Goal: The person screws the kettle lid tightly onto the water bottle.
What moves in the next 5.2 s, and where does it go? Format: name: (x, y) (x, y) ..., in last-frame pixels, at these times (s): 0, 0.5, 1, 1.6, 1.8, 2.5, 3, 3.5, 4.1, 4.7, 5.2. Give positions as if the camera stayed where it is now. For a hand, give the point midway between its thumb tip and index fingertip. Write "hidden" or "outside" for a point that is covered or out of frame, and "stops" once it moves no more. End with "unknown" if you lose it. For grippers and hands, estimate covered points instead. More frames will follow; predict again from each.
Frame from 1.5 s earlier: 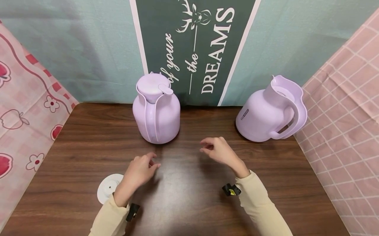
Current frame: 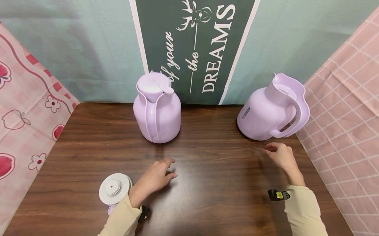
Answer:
lilac thermos kettle with handle: (269, 111) (269, 111) (270, 111) (269, 112) (269, 111) (268, 113) (266, 114) (261, 115) (251, 117) (238, 121) (230, 125)
left hand: (178, 169) (181, 178) (181, 184) (179, 184) (178, 183) (177, 173) (177, 165) (180, 164) (182, 162) (188, 156) (191, 154)
right hand: (272, 150) (287, 143) (293, 136) (289, 139) (287, 138) (281, 139) (278, 142) (273, 143) (262, 148) (251, 155) (242, 160)

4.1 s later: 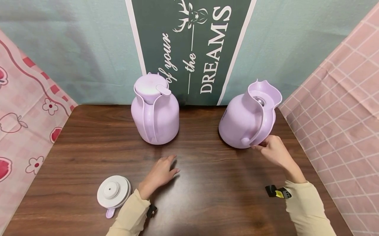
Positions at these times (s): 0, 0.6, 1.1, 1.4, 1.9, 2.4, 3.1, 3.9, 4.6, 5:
lilac thermos kettle with handle: (248, 117) (236, 122) (227, 125) (222, 128) (211, 133) (206, 136) stops
left hand: (180, 163) (186, 157) (190, 155) (190, 153) (189, 151) (187, 148) (188, 147) (188, 146) (184, 149) (171, 155)
right hand: (259, 148) (249, 156) (240, 160) (235, 164) (228, 173) (222, 177) (221, 173) stops

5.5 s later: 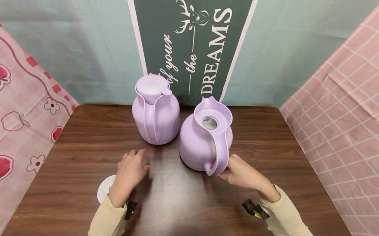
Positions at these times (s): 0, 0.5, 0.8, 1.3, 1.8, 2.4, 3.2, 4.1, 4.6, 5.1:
lilac and white kettle lid: (109, 190) (109, 190) (109, 190) (115, 193) (120, 191) (123, 186) (125, 181) (135, 166) (142, 158) (150, 155)
left hand: (149, 159) (138, 172) (137, 178) (132, 185) (129, 182) (133, 179) (128, 180) (136, 167) (143, 157) (152, 155)

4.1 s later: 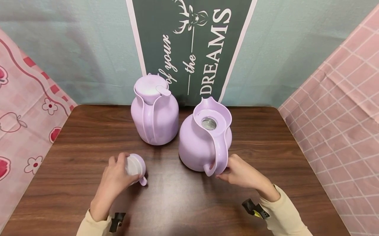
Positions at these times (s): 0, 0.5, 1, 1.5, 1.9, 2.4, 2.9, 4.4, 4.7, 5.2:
lilac and white kettle lid: (134, 167) (142, 159) (149, 156) (155, 155) (157, 154) (159, 146) (161, 137) (166, 117) (168, 113) (173, 109)
left hand: (135, 168) (142, 157) (151, 156) (157, 156) (159, 155) (161, 147) (162, 140) (173, 115) (175, 112) (181, 109)

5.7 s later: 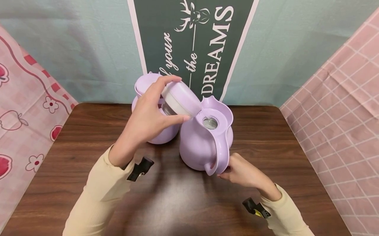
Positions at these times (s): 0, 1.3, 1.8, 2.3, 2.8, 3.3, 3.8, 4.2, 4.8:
lilac and white kettle lid: (181, 101) (213, 98) (215, 106) (217, 111) stops
left hand: (188, 98) (215, 94) (218, 102) (220, 107) (220, 111) (220, 112) (218, 113) (219, 111) (216, 118)

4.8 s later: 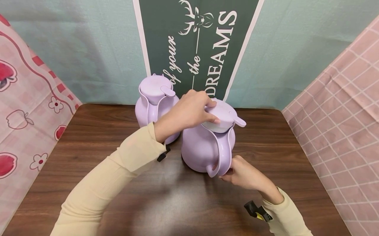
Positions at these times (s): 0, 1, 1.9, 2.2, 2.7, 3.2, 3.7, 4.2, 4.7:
left hand: (219, 120) (221, 114) (210, 114) (201, 110) (202, 105) (201, 107) (206, 100) (203, 100) (203, 96)

